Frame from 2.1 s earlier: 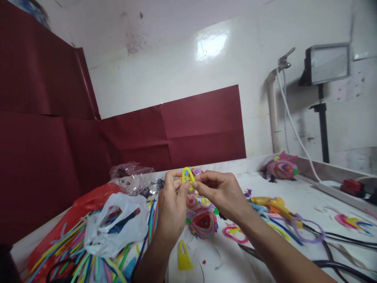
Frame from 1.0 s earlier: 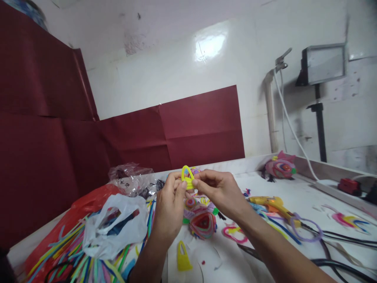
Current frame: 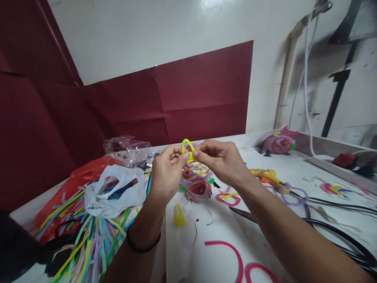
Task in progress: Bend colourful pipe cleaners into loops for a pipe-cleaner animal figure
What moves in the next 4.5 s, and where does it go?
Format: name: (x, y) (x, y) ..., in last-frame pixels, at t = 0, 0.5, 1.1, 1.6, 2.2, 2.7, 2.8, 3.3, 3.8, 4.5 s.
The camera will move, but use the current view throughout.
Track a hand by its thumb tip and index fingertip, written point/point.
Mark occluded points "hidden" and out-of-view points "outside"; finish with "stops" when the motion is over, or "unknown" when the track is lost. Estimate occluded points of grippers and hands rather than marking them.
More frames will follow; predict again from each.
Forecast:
yellow woven pipe-cleaner loop: (188, 151) (189, 151) (190, 149) (193, 151) (194, 152) (194, 155) (195, 158) (192, 165) (189, 174) (181, 161)
long yellow pipe cleaner: (230, 196) (230, 196) (230, 196) (230, 196) (252, 197) (231, 158) (222, 152) (193, 150) (200, 164) (212, 151)
left hand: (190, 154)/(188, 154) (192, 151)/(190, 152) (193, 149)/(193, 153) (194, 153)/(194, 160) (192, 153)/(191, 157) (198, 154)/(193, 156) (198, 156)/(194, 156) (192, 153)/(192, 152) (198, 158)/(197, 165) (185, 146)/(184, 152)
right hand: (194, 154)/(195, 158) (195, 153)/(195, 157) (195, 151)/(197, 156) (196, 152)/(200, 159) (247, 191)/(242, 191) (227, 151)/(231, 155) (218, 148)/(224, 150) (188, 146)/(195, 150) (191, 148)/(197, 152) (208, 128)/(215, 134)

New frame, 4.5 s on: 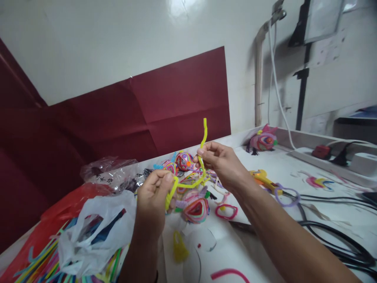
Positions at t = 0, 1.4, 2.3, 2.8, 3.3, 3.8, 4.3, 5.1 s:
yellow woven pipe-cleaner loop: (170, 194) (169, 187) (166, 172) (165, 173) (169, 173) (171, 173) (171, 173) (178, 176)
long yellow pipe cleaner: (203, 173) (209, 157) (215, 167) (208, 169) (208, 173) (208, 176) (207, 178) (214, 179)
left hand: (172, 175)/(173, 181) (167, 173)/(171, 170) (168, 174)/(164, 170) (168, 174)/(165, 175) (171, 175)/(168, 178) (173, 176)/(169, 175) (174, 177)/(169, 172) (181, 179)/(176, 173)
right hand: (195, 150)/(203, 154) (181, 167)/(182, 168) (187, 163)/(187, 165) (185, 167)/(185, 165) (186, 166)/(185, 166) (184, 168)/(184, 168) (184, 166)/(185, 166) (188, 164)/(189, 164)

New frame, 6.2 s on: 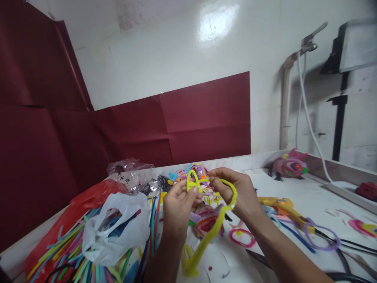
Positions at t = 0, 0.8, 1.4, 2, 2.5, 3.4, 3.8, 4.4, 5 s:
long yellow pipe cleaner: (232, 204) (227, 206) (224, 208) (226, 210) (225, 210) (226, 214) (222, 213) (211, 215) (189, 221)
left hand: (198, 187)/(194, 182) (195, 185)/(192, 184) (196, 185)/(194, 186) (199, 187)/(195, 183) (197, 187)/(193, 181) (196, 185)/(195, 184) (196, 185)/(194, 185) (194, 186)/(194, 187) (199, 189)/(198, 188)
right hand: (211, 178)/(207, 178) (207, 183)/(203, 181) (205, 184)/(203, 190) (207, 184)/(206, 190) (209, 185)/(208, 190) (207, 186)/(206, 190) (206, 188)/(205, 191) (206, 190)/(205, 196) (201, 194)/(199, 196)

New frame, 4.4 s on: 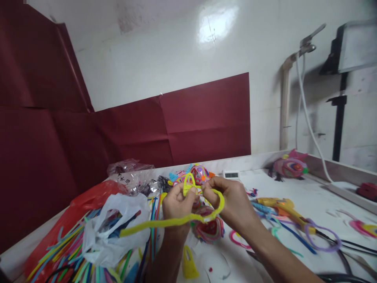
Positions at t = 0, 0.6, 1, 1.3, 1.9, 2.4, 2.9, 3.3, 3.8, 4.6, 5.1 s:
yellow woven pipe-cleaner loop: (189, 185) (191, 185) (194, 187) (195, 189) (197, 190) (196, 188) stops
long yellow pipe cleaner: (211, 216) (189, 222) (172, 226) (166, 221) (164, 199) (165, 196) (166, 195) (166, 195) (165, 191) (162, 188) (165, 187)
left hand: (194, 187)/(194, 188) (199, 190)/(198, 189) (204, 192)/(200, 193) (203, 195)/(203, 195) (203, 196)/(203, 199) (200, 192)/(202, 193) (199, 191)/(202, 191) (199, 191)/(200, 190) (195, 186)/(195, 189) (191, 183)/(189, 190) (187, 183)/(188, 195)
right hand: (207, 191)/(205, 197) (201, 195)/(200, 197) (199, 190)/(202, 190) (199, 194)/(204, 192) (201, 193)/(205, 193) (198, 188)/(205, 193) (197, 188)/(206, 198) stops

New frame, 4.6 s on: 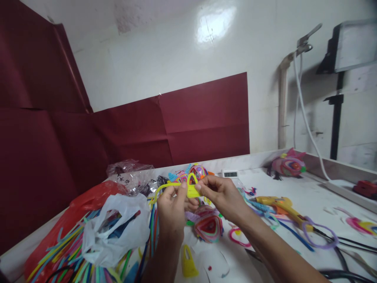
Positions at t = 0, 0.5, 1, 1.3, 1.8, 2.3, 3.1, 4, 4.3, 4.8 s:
long yellow pipe cleaner: (161, 188) (163, 187) (172, 183) (197, 214) (199, 215) (197, 207) (201, 206) (207, 209) (199, 206) (196, 193)
left hand: (189, 182)/(188, 189) (186, 183)/(187, 194) (188, 182)/(186, 191) (191, 185)/(189, 187) (192, 185)/(194, 186) (185, 182)/(183, 187) (190, 188)/(186, 179) (190, 188)/(188, 184) (189, 188)/(188, 185) (188, 188)/(187, 187)

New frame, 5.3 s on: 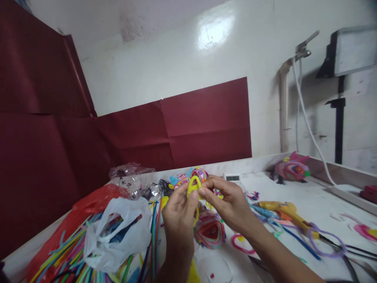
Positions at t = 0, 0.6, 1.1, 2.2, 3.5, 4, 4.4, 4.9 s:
long yellow pipe cleaner: (197, 213) (199, 200) (199, 220) (211, 233) (187, 232) (169, 218) (170, 220) (166, 222)
left hand: (195, 190)/(190, 181) (195, 190)/(195, 186) (192, 189)/(193, 188) (194, 194)/(195, 191) (200, 192)/(199, 194) (199, 198)/(201, 198) stops
right hand: (201, 189)/(203, 197) (199, 190)/(201, 199) (199, 192)/(197, 186) (201, 194)/(202, 200) (205, 198)/(200, 202) (202, 196)/(200, 199) (199, 199)/(204, 191) (197, 197)/(206, 196)

